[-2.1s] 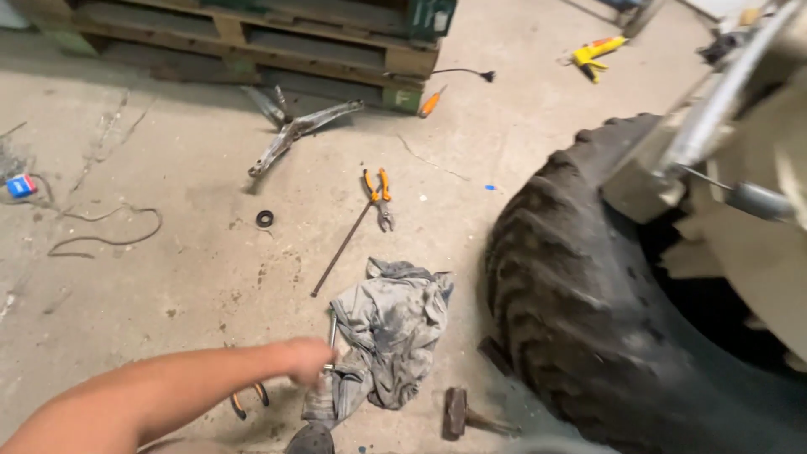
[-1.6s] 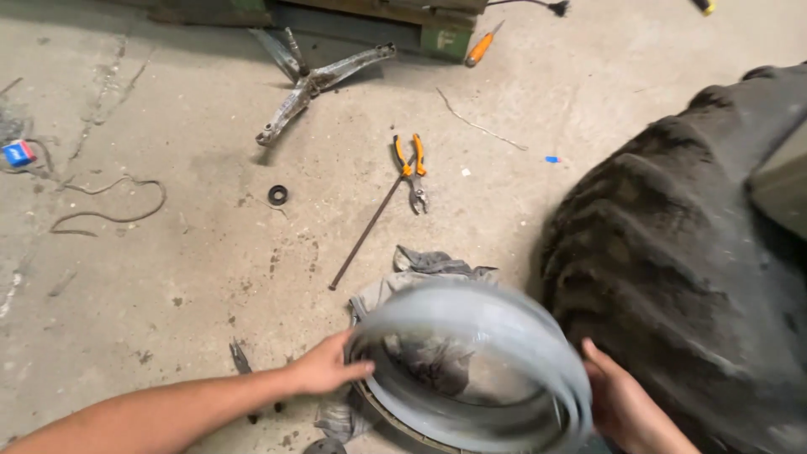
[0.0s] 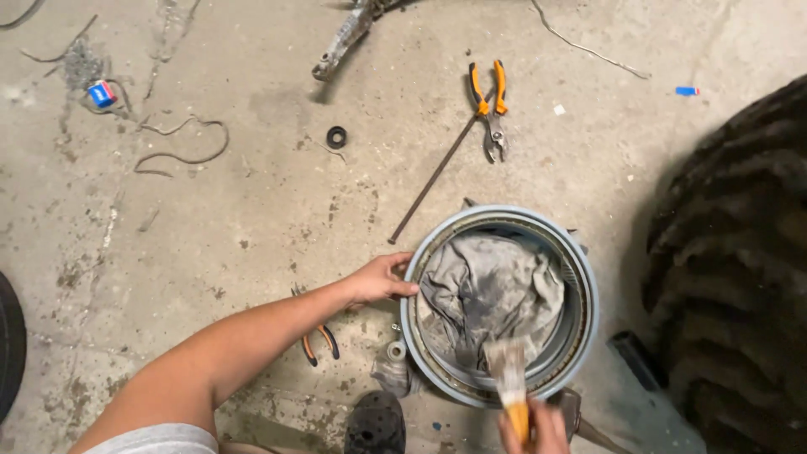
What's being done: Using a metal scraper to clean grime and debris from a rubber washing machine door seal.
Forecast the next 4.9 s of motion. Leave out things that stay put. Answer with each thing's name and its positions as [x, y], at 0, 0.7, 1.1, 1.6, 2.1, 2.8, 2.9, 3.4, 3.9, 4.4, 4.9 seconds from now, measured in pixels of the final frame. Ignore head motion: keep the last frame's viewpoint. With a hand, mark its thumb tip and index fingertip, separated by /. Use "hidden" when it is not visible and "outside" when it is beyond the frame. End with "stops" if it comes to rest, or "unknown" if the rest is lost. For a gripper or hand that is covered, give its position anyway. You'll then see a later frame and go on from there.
grey rubber door seal: [499, 306] [494, 310] [504, 326] [504, 327] [506, 329] [514, 330] [514, 328] [512, 332] [497, 323] [491, 330] [503, 329]
metal scraper with yellow handle: [513, 396] [543, 275] [572, 283] [565, 303] [559, 317] [549, 342] [536, 353] [567, 368] [561, 279] [501, 237] [488, 250]
left hand: [417, 291]/[420, 256] [428, 338]/[435, 254] [455, 328]/[459, 291] [470, 332]/[472, 287] [473, 329]/[476, 285] [468, 315]/[478, 288] [468, 311]/[474, 290] [461, 313]/[467, 299] [417, 295]/[425, 287] [413, 309]/[418, 297] [421, 308]/[418, 295]
right hand: [502, 405]/[528, 382] [539, 306]/[560, 276] [570, 311]/[589, 288] [565, 338]/[587, 307] [560, 359]/[578, 322] [553, 387]/[571, 341] [545, 397]/[561, 350] [577, 386]/[577, 376] [588, 303]/[611, 269] [517, 216]/[531, 218] [500, 226]/[515, 222]

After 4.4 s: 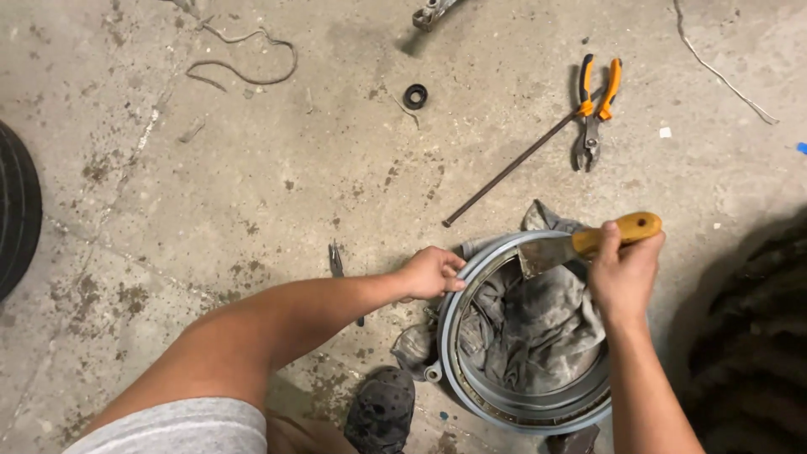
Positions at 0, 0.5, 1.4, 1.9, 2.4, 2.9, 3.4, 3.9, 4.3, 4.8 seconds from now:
grey rubber door seal: [536, 333] [543, 333] [544, 334] [543, 334] [540, 331] [540, 331] [542, 331] [543, 331] [548, 329] [558, 324]
metal scraper with yellow handle: [585, 243] [564, 253] [557, 258] [569, 258] [566, 254] [537, 265] [509, 281] [505, 283] [619, 235] [545, 266]
left hand: [458, 287]/[465, 276] [462, 287]/[460, 271] [463, 289]/[461, 274] [462, 288]/[461, 273] [459, 289]/[457, 274] [458, 288]/[456, 277] [458, 286]/[455, 277] [460, 288]/[457, 278] [479, 289]/[483, 282] [502, 280]/[502, 269]
right hand: [614, 227]/[628, 233] [589, 232]/[606, 231] [579, 239]/[606, 237] [595, 244]/[614, 240] [577, 244]/[597, 242] [543, 251]/[567, 247] [513, 266]/[538, 258] [506, 265]/[533, 263] [646, 217]/[669, 219] [554, 241]/[575, 237]

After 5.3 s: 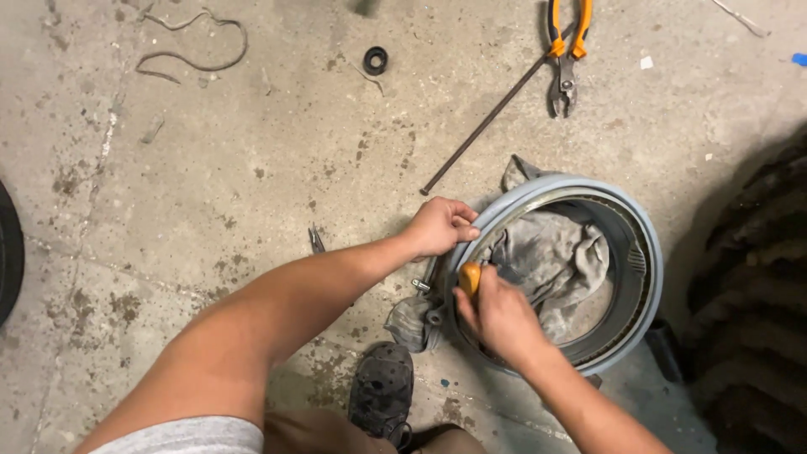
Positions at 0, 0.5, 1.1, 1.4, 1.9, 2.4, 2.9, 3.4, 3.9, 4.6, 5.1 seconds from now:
grey rubber door seal: [555, 277] [563, 284] [571, 269] [567, 271] [566, 275] [567, 274] [562, 271] [565, 271] [569, 269] [570, 271] [564, 279]
metal scraper with yellow handle: [470, 282] [525, 347] [553, 354] [528, 371] [517, 364] [509, 364] [509, 360] [520, 361] [535, 278] [534, 278] [690, 307]
left hand: [476, 233]/[473, 217] [463, 267]/[454, 252] [468, 315]/[462, 294] [462, 316]/[469, 299] [461, 318]/[469, 305] [464, 315]/[470, 302] [461, 313]/[468, 302] [464, 315]/[470, 303] [466, 315]/[474, 302] [464, 315]/[473, 302] [462, 322]/[467, 309]
right hand: [460, 288]/[484, 283] [523, 358]/[544, 344] [568, 377]/[579, 380] [537, 410]/[539, 378] [523, 405]/[525, 364] [511, 396]/[515, 372] [513, 393]/[514, 366] [525, 393]/[524, 370] [535, 311]/[545, 284] [541, 307]/[544, 279] [698, 344]/[707, 324]

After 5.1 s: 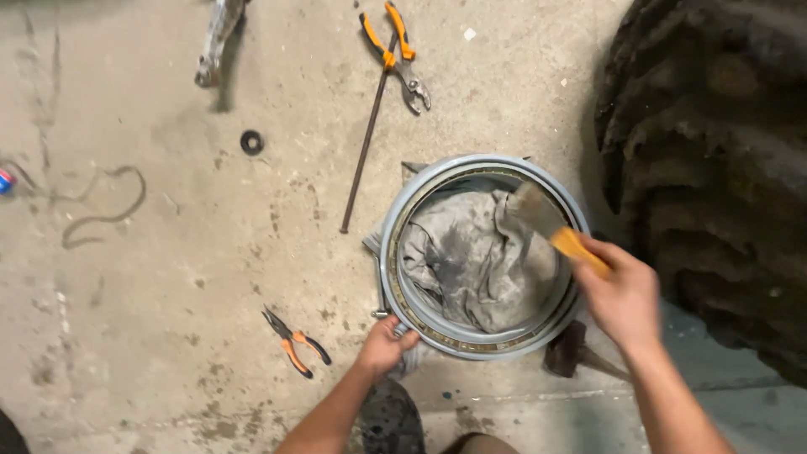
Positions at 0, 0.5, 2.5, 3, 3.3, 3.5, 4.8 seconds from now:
grey rubber door seal: [485, 257] [483, 254] [472, 324] [442, 273] [442, 269] [446, 272] [447, 289]
metal scraper with yellow handle: [561, 237] [662, 324] hidden hidden hidden [524, 352] [381, 276]
left hand: [415, 339]/[417, 325] [418, 344]/[409, 333] [447, 229]/[407, 213] [411, 199]/[389, 180] [366, 239]/[362, 211] [356, 241]/[366, 215] [362, 260]/[366, 236]
right hand: [579, 266]/[583, 244] [685, 359]/[705, 351] unknown

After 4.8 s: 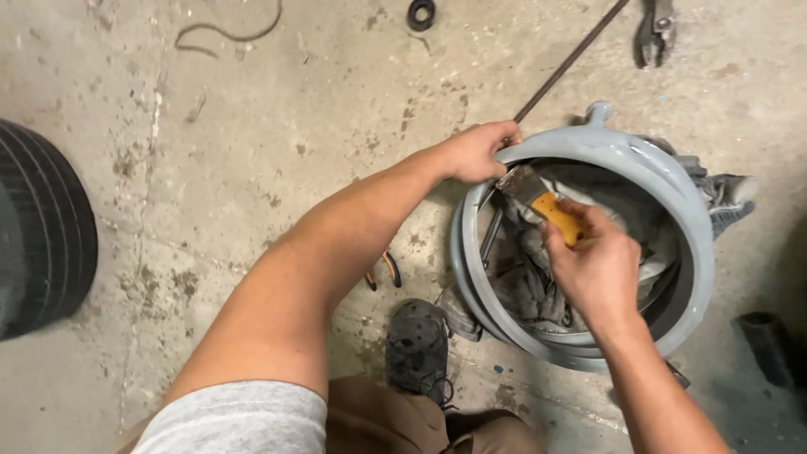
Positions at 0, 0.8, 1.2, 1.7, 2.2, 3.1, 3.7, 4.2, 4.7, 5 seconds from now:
grey rubber door seal: [583, 247] [578, 270] [569, 276] [562, 286] [556, 281] [557, 285] [557, 286] [559, 288] stops
metal scraper with yellow handle: [542, 204] [560, 219] [543, 237] [551, 238] [511, 246] [513, 263] [516, 263] [521, 262] [499, 261] [497, 261]
left hand: [502, 174]/[517, 150] [497, 209]/[505, 186] [491, 216]/[498, 192] [491, 223]/[501, 202] [488, 221]/[496, 200] [480, 219]/[487, 204] [479, 224]/[487, 207] [479, 231]/[488, 212] stops
right hand: [548, 230]/[562, 207] [560, 239]/[572, 223] [545, 252]/[559, 237] [549, 247]/[580, 218] [511, 256]/[544, 251] [512, 283]/[548, 284] [527, 283]/[558, 285] [523, 273]/[559, 275] [489, 280]/[515, 270] [490, 276]/[515, 268]

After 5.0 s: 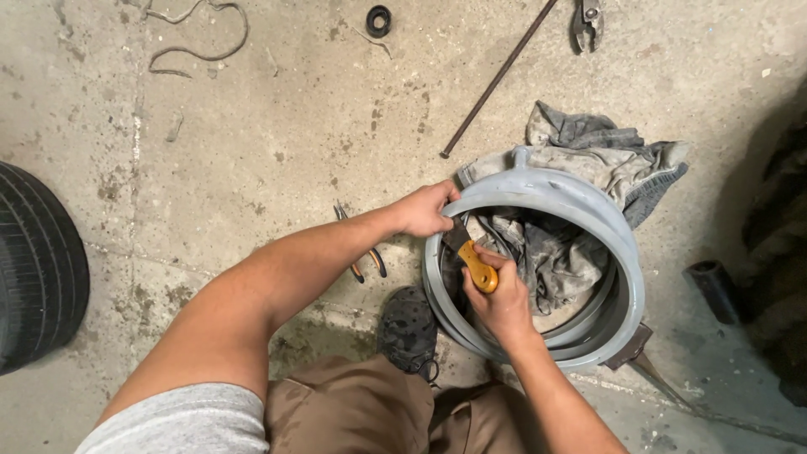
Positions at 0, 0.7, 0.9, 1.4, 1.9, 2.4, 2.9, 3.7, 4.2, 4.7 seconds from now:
metal scraper with yellow handle: [469, 253] [463, 256] [458, 267] [460, 284] [477, 246] [484, 240] [477, 254] [477, 256] [465, 279] [496, 231]
left hand: [448, 228]/[453, 208] [448, 230]/[452, 206] [445, 232]/[442, 213] [440, 255]/[442, 225] [443, 262]/[447, 216] [443, 261]/[445, 217] [444, 261]/[445, 214] [444, 262]/[443, 216] [434, 251]/[441, 207] [443, 255]/[449, 212]
right hand: [464, 268]/[485, 258] [456, 269]/[473, 259] [454, 281]/[468, 269] [457, 302]/[472, 287] [475, 256]/[489, 239] [480, 251]/[494, 232] [476, 266]/[487, 250] [478, 278]/[486, 270] [477, 307]/[485, 297] [497, 254]/[499, 232]

